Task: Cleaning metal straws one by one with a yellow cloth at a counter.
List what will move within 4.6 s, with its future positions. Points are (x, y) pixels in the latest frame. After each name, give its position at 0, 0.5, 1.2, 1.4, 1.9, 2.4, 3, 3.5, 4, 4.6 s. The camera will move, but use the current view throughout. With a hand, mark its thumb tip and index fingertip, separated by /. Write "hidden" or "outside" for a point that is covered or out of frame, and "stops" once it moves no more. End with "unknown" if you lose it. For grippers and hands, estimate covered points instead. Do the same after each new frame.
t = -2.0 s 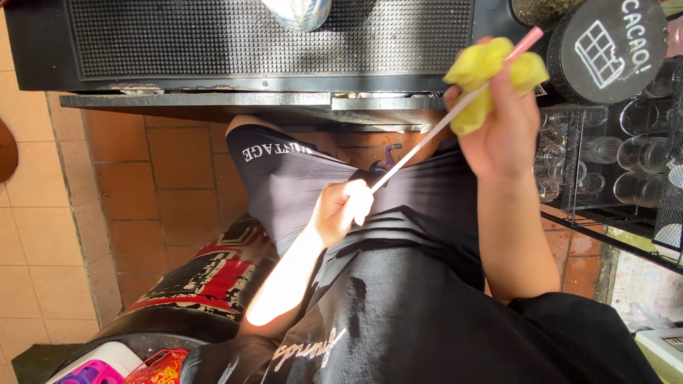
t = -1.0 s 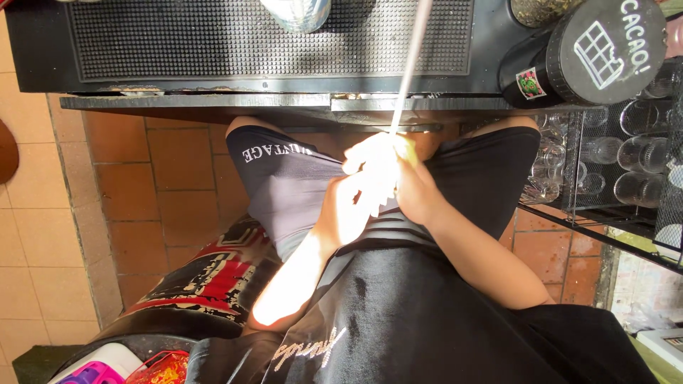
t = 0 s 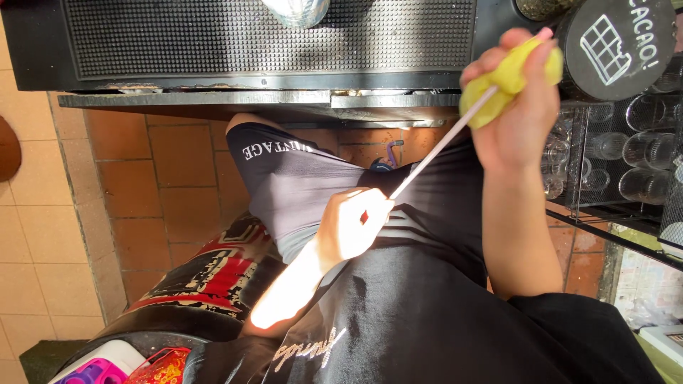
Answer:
yellow cloth: (510, 77) (407, 155) (521, 77) (477, 107) (402, 166) (423, 140) (449, 182) (454, 160) (396, 171) (468, 146)
pale straw with pink tip: (467, 117) (429, 96) (476, 122) (463, 113) (432, 97) (393, 92) (401, 101) (411, 101) (470, 117) (491, 120)
left hand: (391, 204)/(385, 213) (381, 187)/(380, 192) (398, 213)/(384, 219) (394, 203)/(386, 208) (373, 191)/(383, 191) (358, 194)/(361, 210) (363, 199)/(364, 215) (367, 202)/(367, 222) (400, 209)/(402, 223) (412, 219)/(407, 225)
right hand: (555, 48)/(511, 48) (416, 135)/(392, 136) (575, 50)/(532, 45) (508, 79)/(473, 79) (414, 172)/(385, 151) (432, 141)/(434, 137) (468, 173)/(462, 166) (471, 145)/(459, 145) (454, 168)/(437, 149) (528, 93)/(507, 131)

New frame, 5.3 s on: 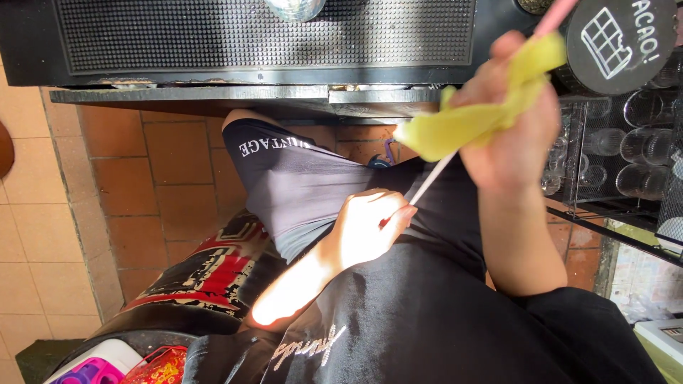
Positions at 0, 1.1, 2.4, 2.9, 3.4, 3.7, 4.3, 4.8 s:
yellow cloth: (486, 112) (403, 153) (505, 86) (473, 118) (448, 119) (525, 88) (421, 138) (481, 108)
pale straw with pink tip: (480, 115) (452, 100) (484, 115) (464, 118) (474, 107) (479, 120) (466, 99) (471, 117)
left hand: (414, 211)/(403, 217) (389, 187)/(386, 184) (377, 192)/(378, 200) (359, 181)/(359, 199) (379, 190)/(382, 196) (375, 196)/(377, 201) (383, 195)/(385, 194) (384, 192)/(381, 191)
right hand: (530, 71)/(506, 62) (423, 146)/(408, 148) (574, 58)/(541, 59) (497, 104)/(481, 92) (486, 102)/(467, 100) (557, 72)/(542, 64) (468, 110)/(447, 103) (510, 91)/(499, 72)

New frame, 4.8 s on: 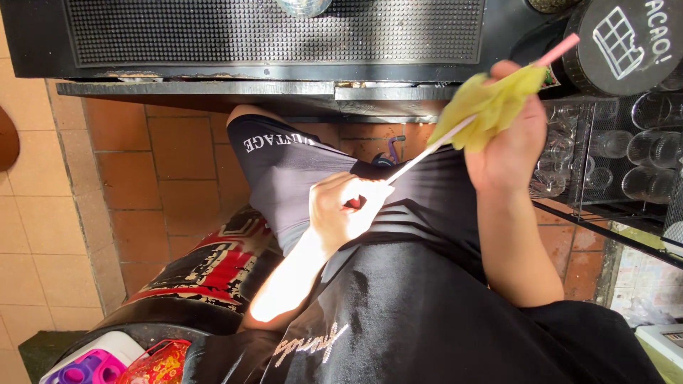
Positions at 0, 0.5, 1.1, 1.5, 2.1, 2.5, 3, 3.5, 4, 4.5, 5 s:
yellow cloth: (486, 107) (427, 144) (401, 162) (518, 94) (414, 158) (515, 90) (402, 156) (469, 106) (422, 155) (517, 91) (438, 145)
pale straw with pink tip: (476, 115) (469, 98) (439, 102) (492, 124) (460, 108) (490, 122) (432, 98) (463, 120) (447, 105) (492, 122) (461, 103)
left hand: (387, 189)/(384, 188) (398, 199)/(395, 197) (391, 200)/(400, 215) (410, 206)/(398, 210) (401, 199)/(408, 208) (411, 207)/(408, 215) (394, 201)/(400, 198) (419, 214)/(415, 220) (405, 208)/(403, 213) (415, 216)/(406, 224) (403, 202)/(405, 205)
right hand: (515, 89)/(505, 71) (455, 122)/(438, 118) (435, 149)/(417, 168) (576, 58)/(551, 93) (452, 134)/(441, 155) (557, 53)/(541, 73) (421, 139)/(412, 143) (502, 70)/(483, 77) (447, 132)/(427, 143) (552, 60)/(541, 63) (449, 128)/(436, 129)

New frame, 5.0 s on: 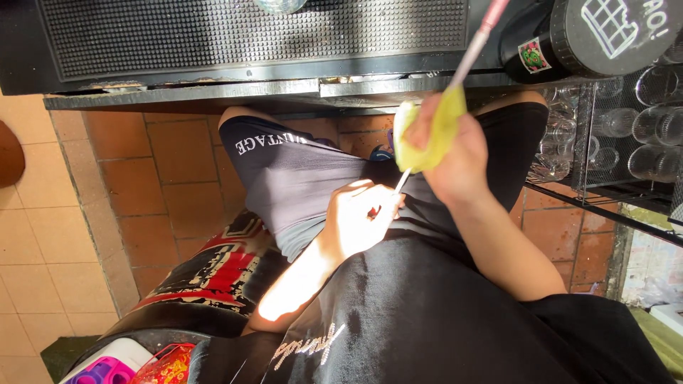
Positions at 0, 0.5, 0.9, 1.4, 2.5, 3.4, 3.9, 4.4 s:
yellow cloth: (429, 137) (388, 179) (382, 210) (379, 196) (377, 193) (381, 178) (389, 196) (449, 161)
pale straw with pink tip: (450, 92) (341, 107) (273, 162) (353, 173) (354, 174) (365, 158) (310, 157) (445, 52)
left hand: (396, 197)/(398, 200) (324, 157)/(328, 135) (231, 139)/(237, 137) (333, 163)/(322, 173) (345, 160)/(348, 152) (363, 157)/(358, 144) (231, 132)/(250, 133) (258, 136)/(252, 134)
right hand: (438, 118)/(426, 120) (378, 173)/(365, 179) (369, 209)/(361, 217) (366, 193)/(357, 196) (369, 184)/(358, 195) (379, 165)/(361, 171) (379, 183)/(368, 200) (464, 145)/(448, 99)

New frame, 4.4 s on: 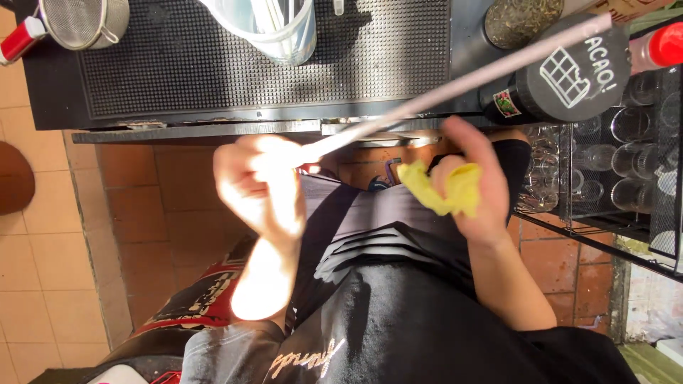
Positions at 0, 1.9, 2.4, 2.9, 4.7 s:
yellow cloth: (443, 188) (454, 163) (449, 172) (445, 176) (427, 176)
right hand: (455, 174)/(441, 132) (477, 149)/(450, 136) (470, 157)/(446, 146) (464, 160)/(440, 148) (451, 161)/(426, 152)

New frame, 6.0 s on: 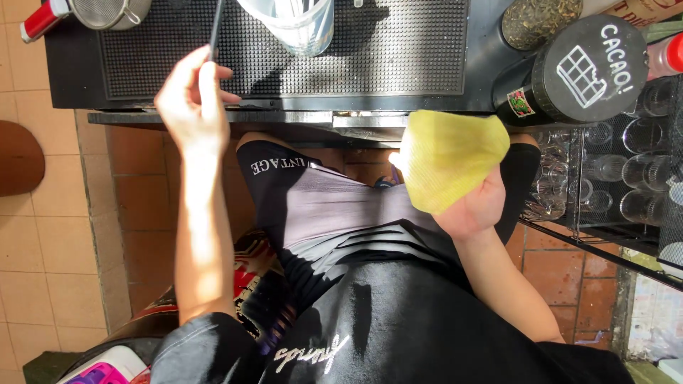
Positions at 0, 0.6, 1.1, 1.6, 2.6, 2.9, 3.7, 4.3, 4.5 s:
yellow cloth: (448, 158) (385, 117) (445, 107) (499, 87) (488, 109) (399, 167) (385, 175) (507, 108) (456, 127)
black metal straw: (218, 21) (442, 83) (438, 134) (452, 132) (457, 136) (443, 115) (436, 109) (467, 136) (461, 127)
left hand: (209, 63)/(213, 48) (389, 163)/(391, 163) (410, 184)/(405, 180) (377, 195)/(378, 209) (389, 199)/(383, 206) (386, 195)/(391, 202) (385, 192)/(389, 201) (373, 196)/(377, 210) (367, 188)/(373, 199)
right hand: (492, 144)/(445, 119) (410, 131)/(412, 99) (474, 80)/(459, 91) (522, 65)/(516, 66) (506, 93)/(488, 90) (418, 157)/(398, 152) (402, 166)/(382, 166) (538, 84)/(514, 87) (478, 114)/(456, 112)

